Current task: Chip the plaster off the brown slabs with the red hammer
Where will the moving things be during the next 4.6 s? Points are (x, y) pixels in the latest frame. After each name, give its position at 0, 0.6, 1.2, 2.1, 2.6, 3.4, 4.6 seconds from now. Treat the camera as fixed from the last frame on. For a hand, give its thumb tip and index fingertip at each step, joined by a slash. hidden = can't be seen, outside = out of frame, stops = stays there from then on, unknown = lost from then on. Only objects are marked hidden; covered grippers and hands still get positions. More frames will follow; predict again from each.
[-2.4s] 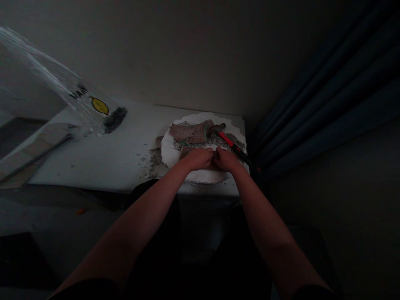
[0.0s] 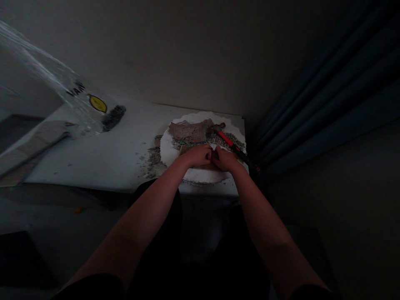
left hand: (208, 161)/(208, 161) (208, 161)/(208, 162) (209, 161)/(209, 159) (153, 165)/(150, 166) (149, 173)/(158, 177) (204, 162)/(204, 162) (205, 164)/(205, 163)

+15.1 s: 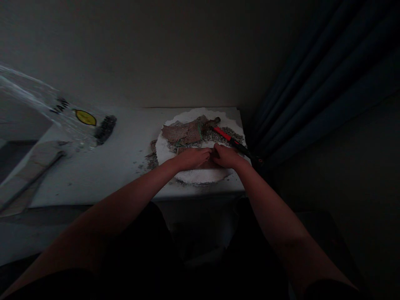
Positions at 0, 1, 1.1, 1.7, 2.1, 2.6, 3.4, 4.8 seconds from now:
left hand: (206, 160)/(208, 159) (206, 162)/(208, 159) (206, 161)/(208, 159) (187, 127)/(187, 128) (152, 172)/(149, 175) (201, 161)/(201, 160) stops

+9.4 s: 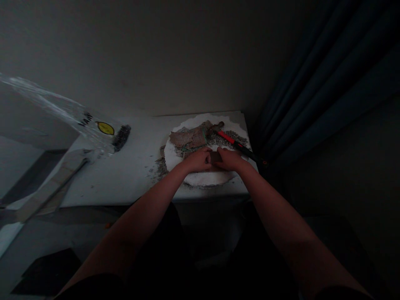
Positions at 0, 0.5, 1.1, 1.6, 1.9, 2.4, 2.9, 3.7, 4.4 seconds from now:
right hand: (215, 164)/(217, 155) (215, 164)/(217, 155) (215, 164)/(217, 154) (215, 164)/(217, 155) (215, 164)/(217, 154) (215, 164)/(217, 154) (215, 164)/(217, 154) (216, 164)/(218, 154) (211, 164)/(210, 162)

